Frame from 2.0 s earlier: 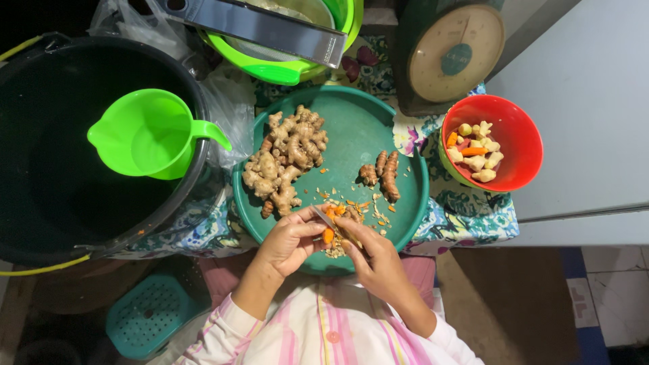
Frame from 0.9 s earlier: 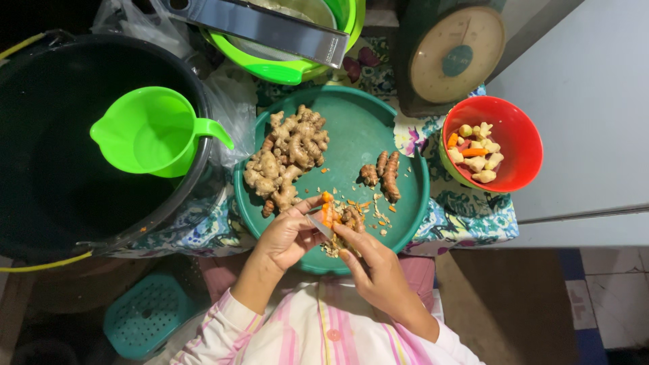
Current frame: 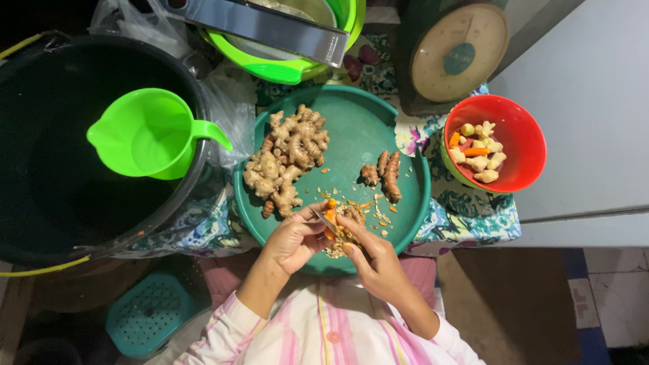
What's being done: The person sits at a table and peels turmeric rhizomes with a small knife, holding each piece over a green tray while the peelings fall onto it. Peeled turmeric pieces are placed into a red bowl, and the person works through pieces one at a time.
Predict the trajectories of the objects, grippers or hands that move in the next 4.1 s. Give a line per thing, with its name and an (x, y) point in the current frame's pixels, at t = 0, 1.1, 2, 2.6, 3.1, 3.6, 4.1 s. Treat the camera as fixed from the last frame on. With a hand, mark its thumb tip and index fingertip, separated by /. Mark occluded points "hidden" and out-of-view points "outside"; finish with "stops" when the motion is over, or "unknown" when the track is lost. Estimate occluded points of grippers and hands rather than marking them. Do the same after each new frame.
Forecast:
small knife: (337, 231) (378, 218) (355, 224) (348, 222) (365, 214) (356, 219) (350, 230)
long peeled turmeric piece: (331, 220) (341, 226) (344, 225) (343, 213) (339, 225) (342, 226) (336, 228)
left hand: (322, 221)/(327, 204) (334, 222)/(345, 211) (342, 223)/(347, 209) (341, 224)/(342, 206) (330, 214)/(339, 205) (334, 216)/(340, 207) (327, 218)/(333, 208)
right hand: (346, 246)/(341, 218) (385, 217)/(369, 207) (361, 238)/(358, 209) (356, 237)/(353, 211) (373, 228)/(360, 218) (364, 229)/(355, 230) (355, 240)/(355, 210)

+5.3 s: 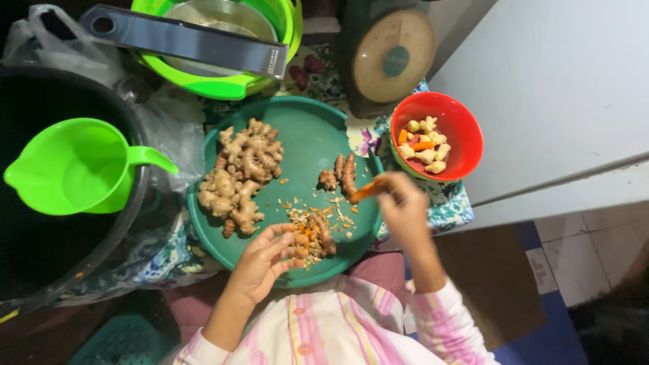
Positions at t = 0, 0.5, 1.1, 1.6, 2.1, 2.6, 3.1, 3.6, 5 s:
small knife: hidden (350, 193) (335, 201) (329, 193) (329, 190) (340, 194) (350, 198) (359, 187) (344, 199)
long peeled turmeric piece: (367, 190) (416, 146) stops
short turmeric piece: hidden hidden hidden hidden hidden hidden (334, 193) (336, 172) (335, 189)
branched unpeeled turmeric rhizome: (324, 235) (324, 235) (311, 203) (299, 194) (313, 194) (328, 197) (340, 203) (351, 209) hidden
left hand: (288, 235)/(292, 229) (281, 213)/(286, 222) (292, 214)/(292, 208) (298, 205)/(303, 196) (302, 202)/(309, 193) (311, 207)/(312, 189) (332, 198)/(337, 190) (333, 184)/(333, 176) (332, 193)/(334, 187)
right hand: (381, 190)/(377, 178) (351, 202)/(354, 186) (329, 212)/(321, 204) (318, 203)/(313, 192) (317, 202)/(315, 192) (332, 206)/(334, 197) (345, 200)/(346, 198) (359, 198)/(362, 178) (348, 206)/(344, 191)

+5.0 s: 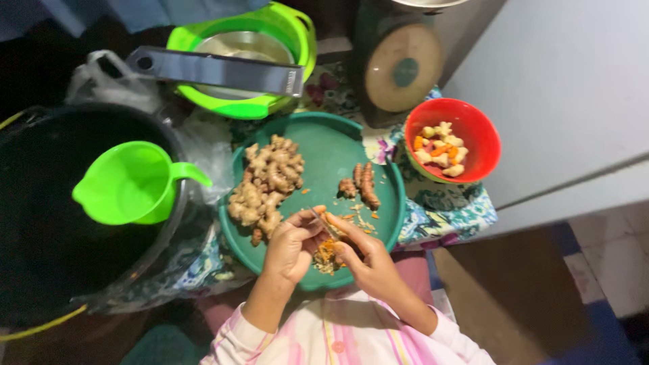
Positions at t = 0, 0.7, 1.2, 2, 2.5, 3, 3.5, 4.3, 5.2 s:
small knife: (333, 234) (337, 221) (338, 211) (338, 209) (343, 213) (342, 207) (355, 211) (347, 208) (347, 207)
short turmeric piece: (320, 215) (326, 211) (331, 215) (335, 209) (327, 202) (336, 208) (339, 208) (342, 213) (334, 200)
left hand: (316, 222)/(319, 212) (319, 213)/(323, 206) (325, 215)/(327, 208) (330, 212)/(332, 204) (321, 205)/(323, 197) (328, 212)/(330, 205) (331, 208)/(337, 200) (336, 214)/(339, 205) (327, 206)/(331, 194)
right hand: (339, 246)/(331, 219) (345, 232)/(336, 209) (343, 224)/(339, 205) (347, 223)/(339, 202) (348, 226)/(344, 195) (347, 220)/(346, 199) (358, 210)/(347, 201) (352, 220)/(345, 200) (353, 221)/(349, 194)

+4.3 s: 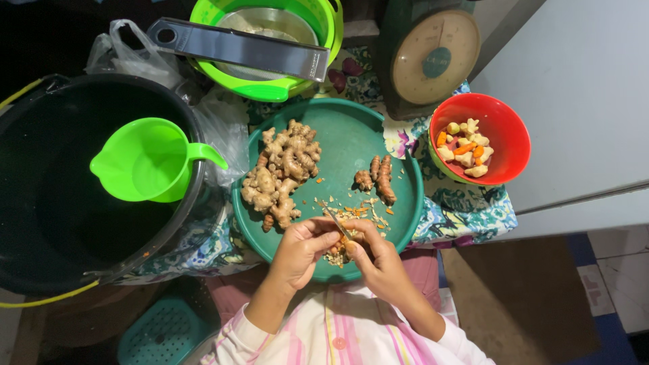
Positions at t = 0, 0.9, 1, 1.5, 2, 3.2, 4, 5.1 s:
small knife: (345, 232) (345, 232) (344, 231) (346, 225) (357, 219) (342, 221) (346, 224) (362, 211)
short turmeric piece: (340, 234) (334, 217) (336, 218) (337, 224) (343, 217) (338, 214) (337, 210) (336, 208)
left hand: (333, 235)/(337, 225) (325, 223)/(330, 210) (327, 223)/(333, 212) (328, 224)/(333, 217) (333, 218)/(340, 210) (331, 219)/(337, 209) (329, 217)/(338, 202) (326, 208)/(335, 199)
right hand: (349, 246)/(344, 223) (351, 247)/(348, 217) (350, 247)/(348, 216) (349, 238)/(345, 214) (358, 221)/(349, 206) (348, 234)/(345, 209) (352, 240)/(349, 210) (366, 215)/(357, 202)

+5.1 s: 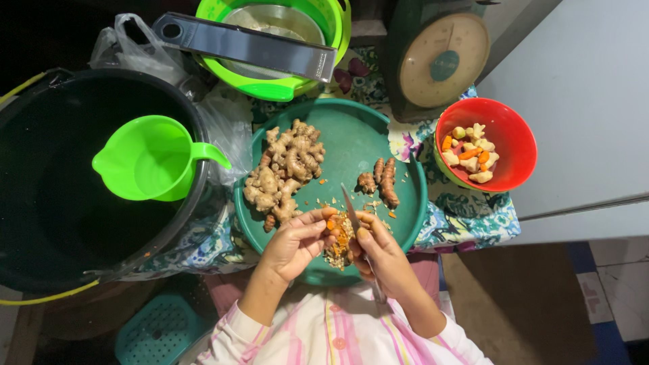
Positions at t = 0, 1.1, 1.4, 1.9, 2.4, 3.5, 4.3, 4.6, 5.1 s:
small knife: (358, 228) (340, 238) (341, 229) (349, 237) (335, 241) (339, 239) (339, 238) (343, 237) (366, 222)
left hand: (321, 224)/(331, 214) (326, 235)/(332, 223) (329, 234)/(335, 222) (325, 222)/(330, 215) (323, 219)/(328, 216) (328, 228)/(335, 219) (329, 228)/(334, 220) (334, 231)/(338, 223) (317, 222)/(317, 213)
right hand: (362, 233)/(353, 218) (346, 251)/(345, 221) (351, 246)/(348, 223) (352, 246)/(344, 220) (345, 258)/(340, 227) (352, 260)/(345, 234) (354, 259)/(347, 229) (351, 254)/(346, 230) (368, 231)/(361, 223)

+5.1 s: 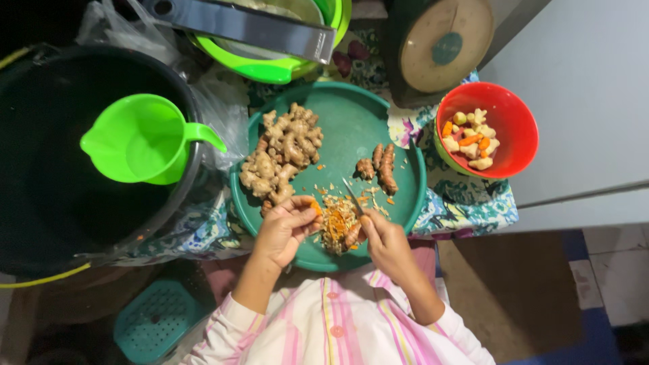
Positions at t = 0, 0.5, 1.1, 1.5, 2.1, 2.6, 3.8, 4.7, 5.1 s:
small knife: (360, 209) (358, 219) (470, 180) (384, 214) (360, 217) (394, 206) (346, 222) stops
short turmeric piece: (315, 209) (346, 226) (420, 166) (470, 126) stops
branched unpeeled turmeric rhizome: (353, 234) (353, 234) (353, 234) (357, 226) (334, 218) (334, 211) (333, 235) stops
left hand: (310, 209)/(311, 200) (337, 224)/(338, 223) (340, 228)/(338, 218) (350, 232)/(351, 215) (324, 209)/(322, 194) (333, 225)/(335, 207) (328, 205)/(335, 192) (331, 215)/(338, 197) (331, 214)/(337, 199)
right hand: (362, 218)/(355, 211) (347, 237)/(350, 217) (456, 176)/(456, 163) (374, 214)/(378, 196) (351, 226)/(342, 227) (396, 211)/(383, 207) (351, 237)/(351, 207) stops

